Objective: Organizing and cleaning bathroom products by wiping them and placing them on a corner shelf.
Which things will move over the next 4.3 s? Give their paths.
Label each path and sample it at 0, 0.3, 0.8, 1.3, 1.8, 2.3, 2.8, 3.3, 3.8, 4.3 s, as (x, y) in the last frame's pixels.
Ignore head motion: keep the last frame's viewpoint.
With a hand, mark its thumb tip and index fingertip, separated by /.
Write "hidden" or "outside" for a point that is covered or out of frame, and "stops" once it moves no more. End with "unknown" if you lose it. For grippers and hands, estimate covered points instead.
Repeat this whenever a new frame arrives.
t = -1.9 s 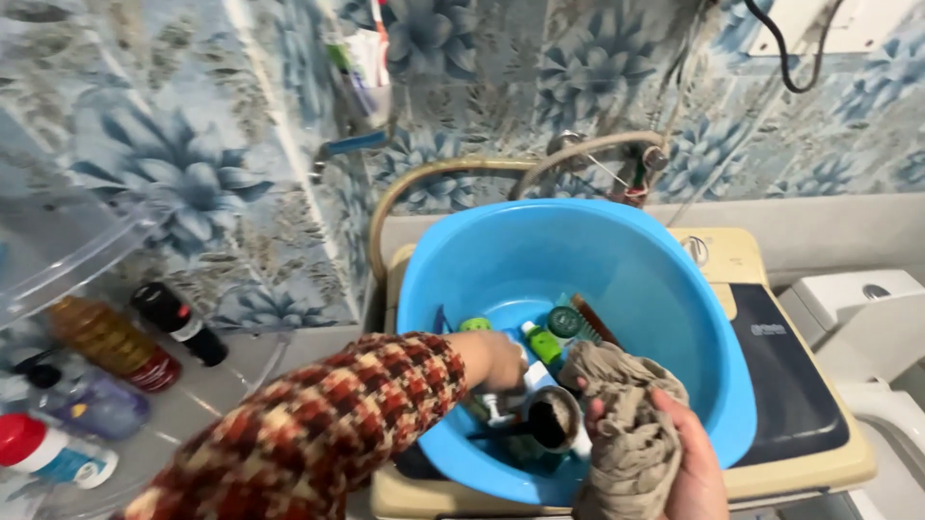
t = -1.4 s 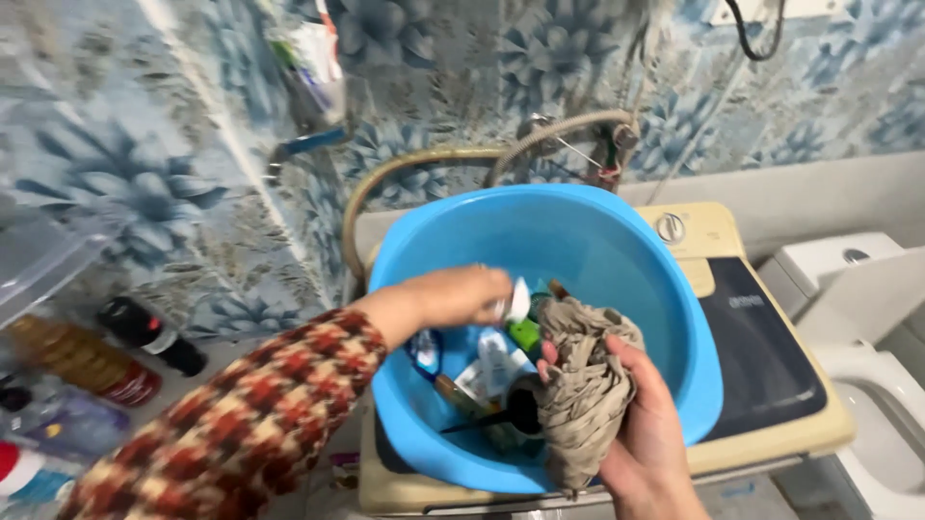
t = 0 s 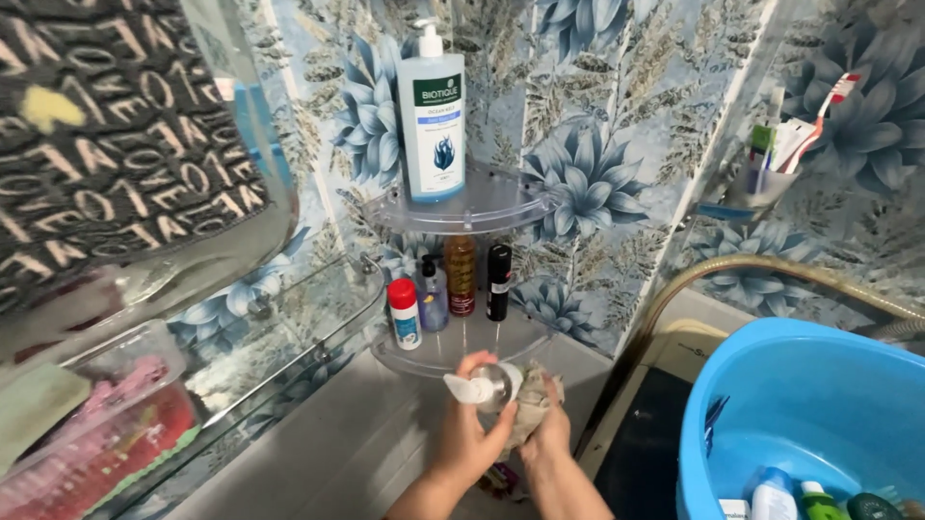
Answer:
grey-beige wiping cloth: (532, 402) (520, 426) (541, 401) (542, 374) (645, 394) outside outside (720, 367) (541, 372) (528, 325)
clear pump bottle with green label: (491, 386) (467, 311) (492, 151) (492, 139) (502, 154) stops
dark bottle with navy cap: outside outside outside outside outside outside outside (684, 298) (494, 312) (499, 186)
left hand: (509, 400)/(490, 357) (493, 319)/(461, 289) (508, 129)/(468, 111) (517, 146)/(462, 117) (629, 296)/(608, 260) outside outside (719, 283)/(705, 287) (495, 260)/(467, 261) (503, 165)/(501, 167)
right hand: (543, 372)/(529, 378) (549, 385)/(535, 395) (569, 362)/(534, 375) (579, 339)/(550, 330) (688, 367)/(664, 340) outside outside (710, 368)/(754, 327) (533, 279)/(489, 285) (553, 261)/(522, 258)

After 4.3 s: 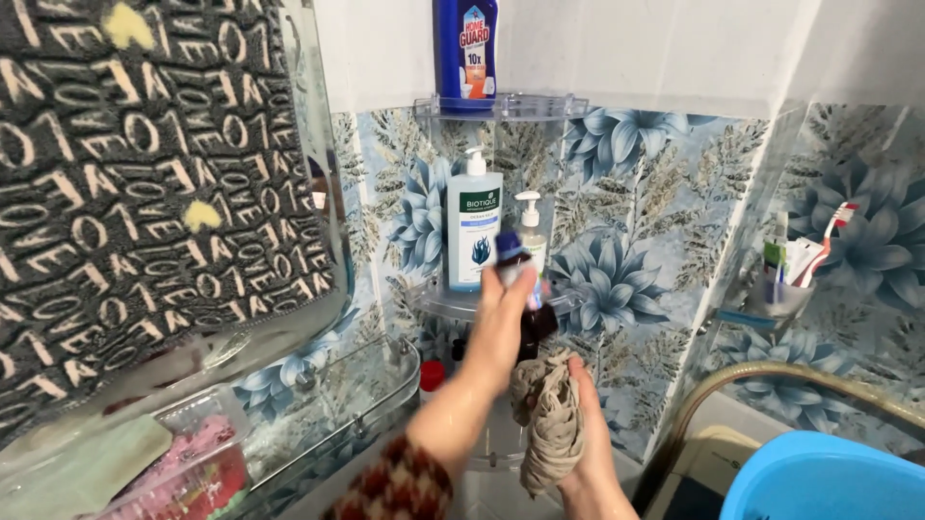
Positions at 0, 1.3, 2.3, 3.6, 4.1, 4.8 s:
grey-beige wiping cloth: (549, 419) (609, 460) outside (652, 471) (576, 488) (507, 440)
dark bottle with navy cap: (526, 289) (500, 269) stops
white bottle with light blue cap: hidden hidden hidden (630, 380) (566, 396) (465, 246)
left hand: (530, 273)/(528, 273) (580, 360)/(569, 331) outside (622, 393)/(618, 394) (572, 409)/(557, 390) (468, 251)/(464, 236)
right hand: (573, 359)/(544, 353) (646, 404)/(611, 404) outside (648, 366)/(620, 377) (585, 412)/(598, 444) (513, 376)/(523, 393)

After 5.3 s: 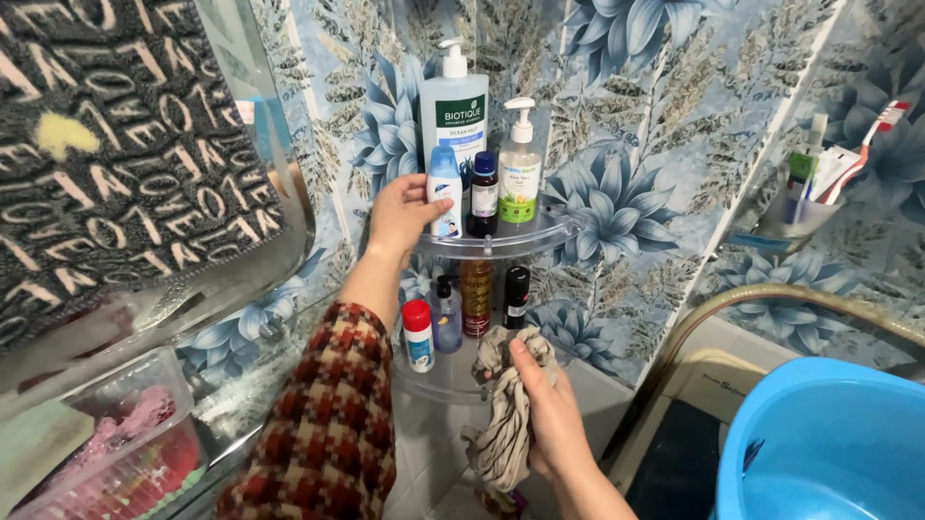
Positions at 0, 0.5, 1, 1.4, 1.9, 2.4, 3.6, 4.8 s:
grey-beige wiping cloth: (506, 404) (622, 431) outside outside outside (837, 472) (588, 423) (604, 409)
small green bottle with white cap: outside outside outside outside outside (784, 441) (553, 237) (551, 201)
left hand: (449, 204)/(430, 181) (604, 327)/(593, 295) outside outside outside (805, 455)/(811, 429) (581, 257)/(554, 229) (590, 248)/(574, 233)
right hand: (512, 340)/(551, 361) (654, 368)/(617, 376) outside outside outside (825, 426)/(845, 447) (638, 353)/(629, 363) (667, 354)/(644, 365)

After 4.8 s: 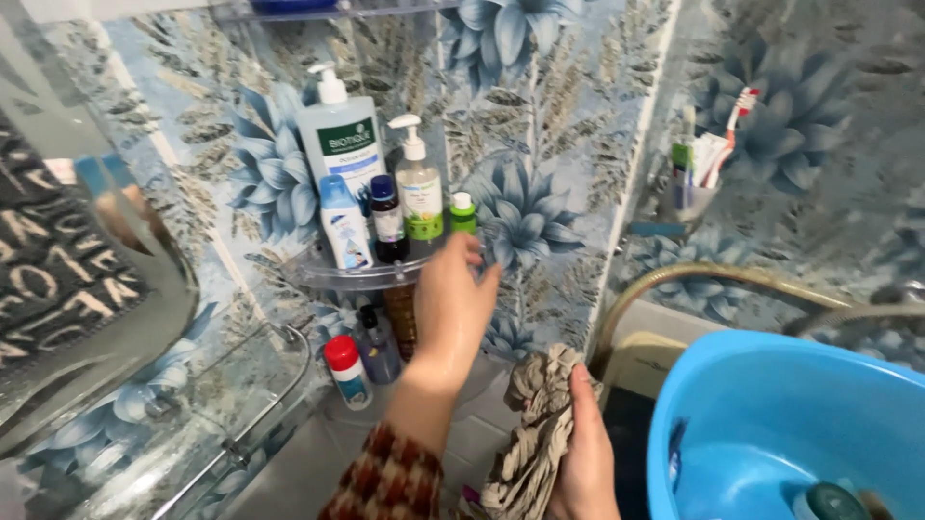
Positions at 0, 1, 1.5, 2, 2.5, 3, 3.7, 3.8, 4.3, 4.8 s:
grey-beige wiping cloth: (533, 430) outside outside (778, 502) (509, 403) (479, 465) (514, 513) (525, 511) (505, 503) (506, 503)
small white jar with dark green lid: (830, 504) (845, 517) (834, 511) (681, 380) (499, 417) (473, 401) (409, 407) (409, 394) (432, 369) (429, 376)
left hand: (499, 267)/(483, 253) outside/(863, 496) (864, 513)/(852, 467) (683, 357)/(698, 354) (502, 383)/(478, 355) (475, 434)/(454, 365) (429, 403)/(400, 389) (430, 394)/(400, 377) (447, 378)/(414, 347) (453, 384)/(412, 359)
right hand: (582, 366)/(568, 376) outside outside (893, 458)/(814, 421) (524, 355)/(515, 361) (486, 422)/(484, 375) (536, 436)/(528, 448) (544, 439)/(534, 446) (528, 438)/(516, 443) (533, 434)/(518, 438)

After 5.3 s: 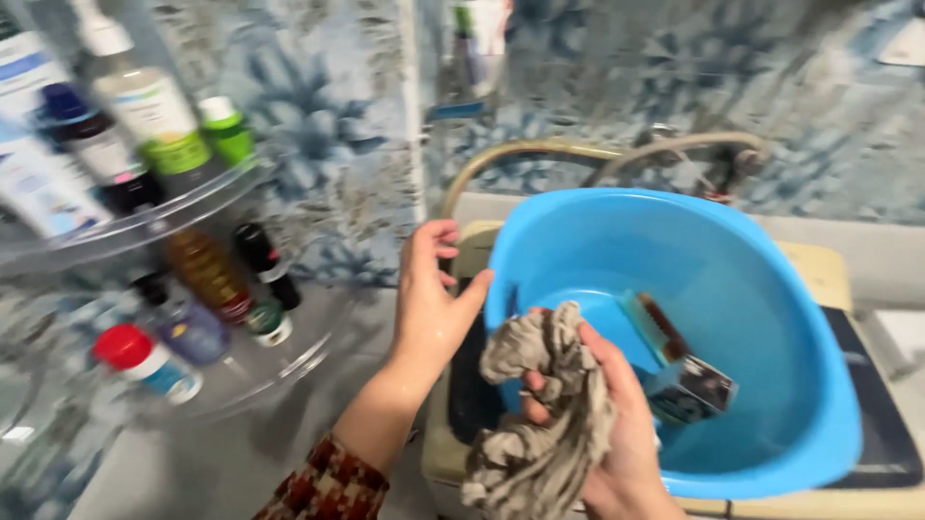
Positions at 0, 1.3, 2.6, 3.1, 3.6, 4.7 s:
grey-beige wiping cloth: (543, 416) (694, 389) (392, 384) (371, 307) (209, 125) outside
hair dye box: (691, 391) (622, 263) (322, 310) (267, 284) outside outside
left hand: (486, 277)/(456, 231) (591, 208)/(590, 198) (320, 303)/(326, 281) (290, 277)/(239, 261) outside outside/(9, 3)
right hand: (584, 329)/(534, 317) (756, 311)/(697, 288) (395, 271)/(370, 276) (363, 309)/(378, 277) outside outside

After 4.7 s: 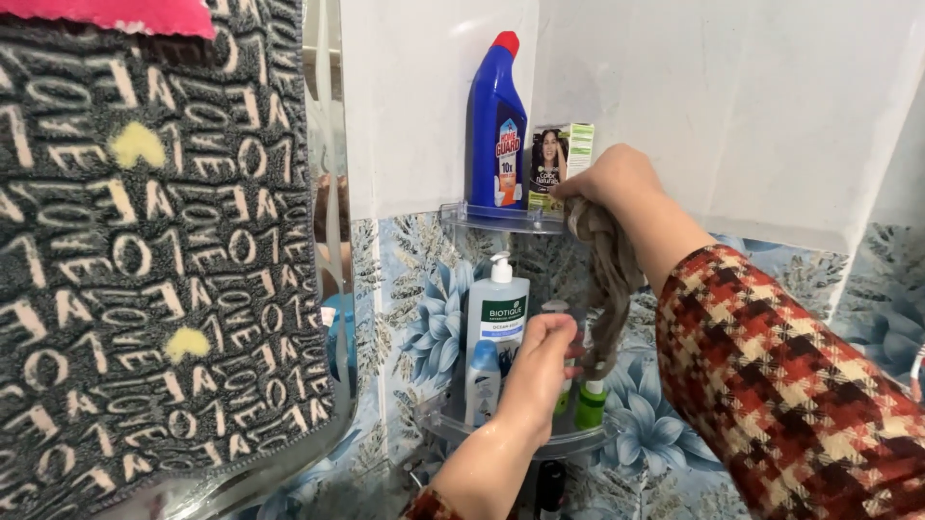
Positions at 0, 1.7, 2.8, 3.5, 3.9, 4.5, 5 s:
grey-beige wiping cloth: (607, 274) hidden hidden hidden outside outside outside
left hand: (567, 325)/(575, 327) outside outside outside outside outside outside

